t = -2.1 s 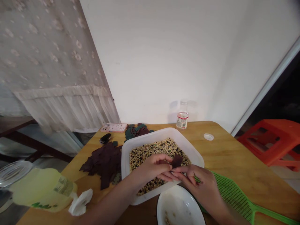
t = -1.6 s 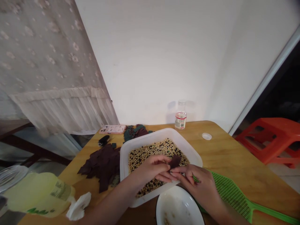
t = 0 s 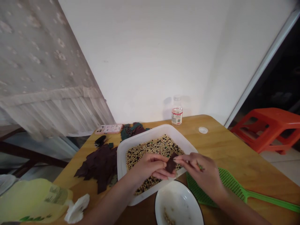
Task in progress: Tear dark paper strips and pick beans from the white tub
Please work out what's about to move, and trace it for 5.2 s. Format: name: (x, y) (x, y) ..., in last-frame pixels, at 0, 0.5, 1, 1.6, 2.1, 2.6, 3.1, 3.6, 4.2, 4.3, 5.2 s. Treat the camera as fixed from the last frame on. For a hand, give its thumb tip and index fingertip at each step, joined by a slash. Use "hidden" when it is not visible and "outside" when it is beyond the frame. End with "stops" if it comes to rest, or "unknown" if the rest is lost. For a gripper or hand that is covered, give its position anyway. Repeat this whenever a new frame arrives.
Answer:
dark maroon paper strip: (172, 163) (172, 168) (173, 170) (174, 169) (173, 168) (168, 160) (168, 163) (170, 167) (169, 164) stops
left hand: (168, 166)/(170, 163) (170, 169)/(172, 166) (172, 169)/(171, 168) (172, 170)/(173, 168) (170, 169)/(173, 166) (167, 154)/(169, 155) (169, 155)/(169, 165) (171, 157)/(168, 167) (170, 155)/(169, 167) (170, 155)/(170, 166) (173, 154)/(172, 168)
right hand: (178, 162)/(194, 179) (178, 163)/(193, 177) (178, 162)/(197, 174) (179, 159)/(197, 171) (180, 159)/(199, 170) (175, 164)/(194, 176) (173, 167)/(176, 172) (175, 167)/(181, 172) (177, 167)/(183, 178) (176, 167)/(182, 179) (175, 169)/(179, 182)

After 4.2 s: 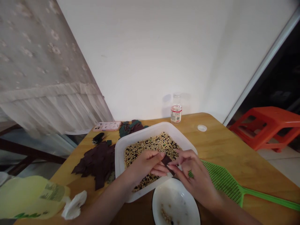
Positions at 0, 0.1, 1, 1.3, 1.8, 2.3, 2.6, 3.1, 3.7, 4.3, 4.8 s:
left hand: (168, 153)/(168, 164) (169, 152)/(168, 164) (171, 152)/(171, 165) (172, 152)/(170, 165) (172, 152)/(170, 165) (173, 154)/(171, 167) (172, 153)/(169, 165) (168, 150)/(168, 162) (167, 149)/(167, 160) (164, 147)/(166, 157) (164, 147)/(166, 156)
right hand: (175, 165)/(182, 176) (174, 165)/(181, 177) (173, 167)/(178, 179) (173, 166)/(177, 177) (173, 164)/(178, 176) (173, 163)/(179, 177) (174, 164)/(182, 179) (175, 163)/(184, 179) (176, 164)/(185, 182) (178, 163)/(187, 180) (178, 163)/(188, 182)

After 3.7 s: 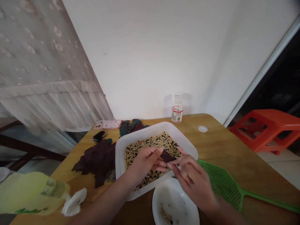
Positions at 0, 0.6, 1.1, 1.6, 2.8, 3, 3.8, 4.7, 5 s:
dark maroon paper strip: (167, 157) (168, 156) (168, 155) (167, 155) (167, 160) (168, 160) (168, 160) (170, 166) (170, 167)
left hand: (168, 148)/(167, 159) (165, 146)/(167, 157) (165, 146)/(166, 155) (164, 146)/(165, 156) (168, 149)/(168, 160) (167, 150)/(167, 161) (168, 150)/(168, 161) (172, 153)/(170, 166) (172, 154)/(170, 167)

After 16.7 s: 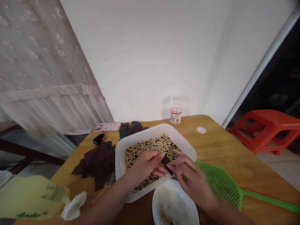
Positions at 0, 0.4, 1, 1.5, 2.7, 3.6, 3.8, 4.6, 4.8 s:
dark maroon paper strip: (167, 164) (167, 166) (167, 165) (167, 167) (167, 167) (167, 167) (167, 167) (167, 167) (169, 170)

